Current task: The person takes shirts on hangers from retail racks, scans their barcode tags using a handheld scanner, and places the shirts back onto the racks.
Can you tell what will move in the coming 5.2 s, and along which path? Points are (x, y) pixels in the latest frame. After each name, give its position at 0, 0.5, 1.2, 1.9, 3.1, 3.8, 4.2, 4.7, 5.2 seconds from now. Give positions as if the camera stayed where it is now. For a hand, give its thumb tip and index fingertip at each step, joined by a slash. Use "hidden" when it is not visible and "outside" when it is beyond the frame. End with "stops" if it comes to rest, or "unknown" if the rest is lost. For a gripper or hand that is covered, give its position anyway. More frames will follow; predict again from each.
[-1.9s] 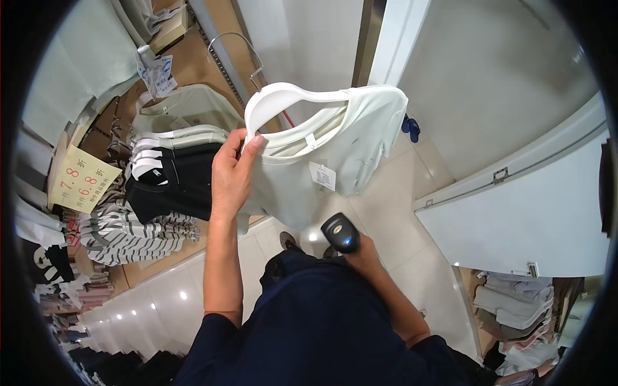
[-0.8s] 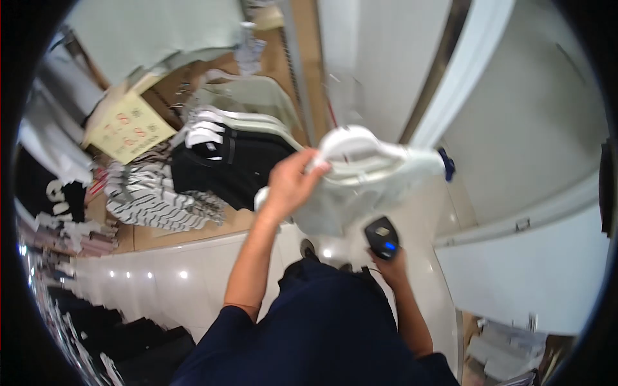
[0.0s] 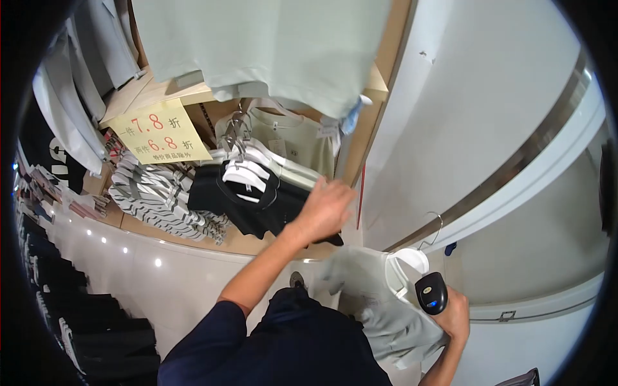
black handheld barcode scanner: (432, 293) (350, 186) (286, 128) (293, 121) (464, 335) (428, 334) (456, 338) (414, 266) (354, 140)
pale green T-shirt on a white hanger: (381, 304) (337, 208) (295, 166) (294, 153) stops
pale green T-shirt on a white hanger: (295, 143) (295, 143) hidden hidden (429, 274) (423, 282) (387, 306) (378, 282) (354, 175)
left hand: (350, 213)/(355, 194) (294, 193)/(302, 191) (297, 197)/(303, 195) (289, 202)/(299, 200) (460, 238)/(464, 226) (458, 277)/(460, 265) (412, 316)/(420, 306) (324, 279)/(329, 268) (215, 320)/(216, 322)
right hand: (430, 301)/(440, 293) (359, 196)/(362, 181) (291, 133)/(293, 117) (292, 126)/(293, 114) (449, 343)/(458, 337) (416, 344)/(417, 341) (456, 338)/(463, 332) (418, 273)/(422, 261) (367, 157)/(365, 145)

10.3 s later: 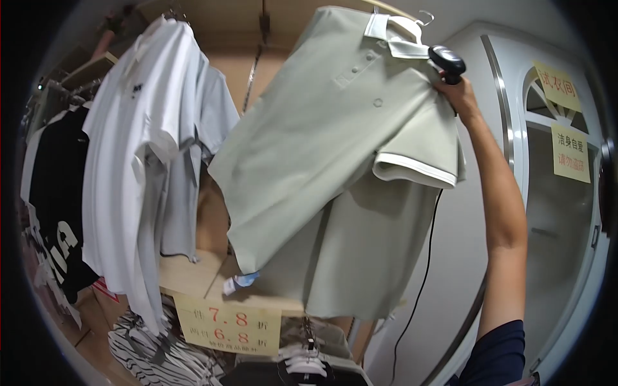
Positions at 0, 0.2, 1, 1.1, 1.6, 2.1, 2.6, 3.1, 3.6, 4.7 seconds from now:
black handheld barcode scanner: hidden (469, 104) (523, 306) (530, 315) outside outside outside outside outside outside
sage green polo shirt on a white hanger: hidden (354, 196) (467, 370) (441, 384) outside outside outside outside outside outside

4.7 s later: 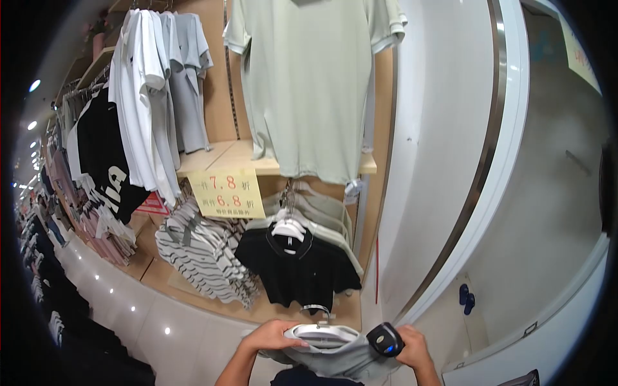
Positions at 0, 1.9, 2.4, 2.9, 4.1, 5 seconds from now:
black handheld barcode scanner: (385, 340) hidden hidden (436, 9) (537, 294) (399, 347)
sage green polo shirt on a white hanger: (333, 359) hidden (310, 137) stops
sage green polo shirt on a white hanger: (309, 77) (309, 77) (369, 80) (417, 87) (469, 305) (371, 261)

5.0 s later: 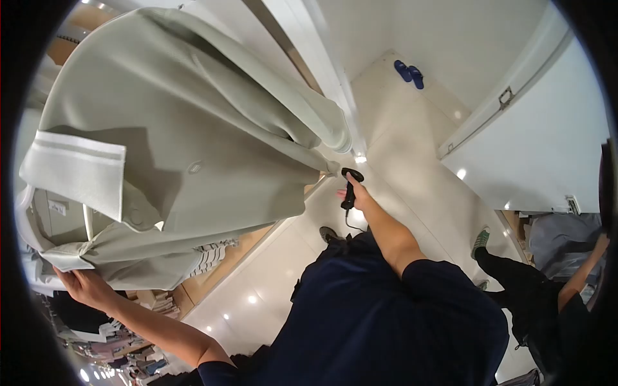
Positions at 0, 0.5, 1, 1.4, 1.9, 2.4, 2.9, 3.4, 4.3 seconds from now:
black handheld barcode scanner: (351, 183) (325, 182) (327, 212) (237, 237) (257, 281) (272, 253) (329, 196) (315, 191) (260, 222)
sage green polo shirt on a white hanger: (193, 164) (185, 222) (198, 258) (246, 287) (254, 229) (250, 206) (254, 235) (248, 231) (217, 205)
left hand: (66, 260)/(56, 257) (98, 294)/(89, 290) (146, 291)/(137, 284) (238, 284)/(242, 275) (238, 256)/(246, 250) (248, 236)/(252, 231) (248, 238)/(242, 244) (228, 239)/(223, 221) (198, 186)/(197, 172)
right hand: (348, 173)/(343, 184) (332, 180)/(320, 192) (316, 219)/(319, 215) (237, 264)/(240, 251) (255, 298)/(257, 287) (270, 276)/(274, 265) (320, 217)/(327, 209) (308, 215)/(318, 188) (274, 238)/(261, 208)

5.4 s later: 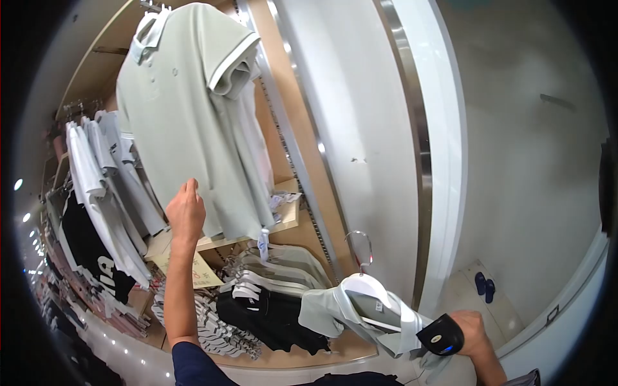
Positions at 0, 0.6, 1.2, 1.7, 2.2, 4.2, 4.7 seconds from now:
black handheld barcode scanner: (440, 336) (468, 248) outside (151, 26) hidden hidden hidden
sage green polo shirt on a white hanger: (183, 130) (163, 133) (110, 172) (125, 166) (142, 152) hidden hidden
sage green polo shirt on a white hanger: (367, 323) (337, 292) (175, 154) (175, 167) (208, 154) hidden hidden
sage green polo shirt on a white hanger: hidden (227, 158) (227, 158) (227, 158) hidden (401, 347) hidden
left hand: (201, 193)/(199, 184) (138, 194)/(139, 184) (70, 219)/(67, 213) (91, 225)/(89, 222) (114, 222)/(112, 220) unknown
right hand: (438, 335)/(445, 326) (446, 266)/(455, 239) (194, 14)/(202, 6) (145, 47)/(155, 40) (171, 18)/(180, 16) unknown

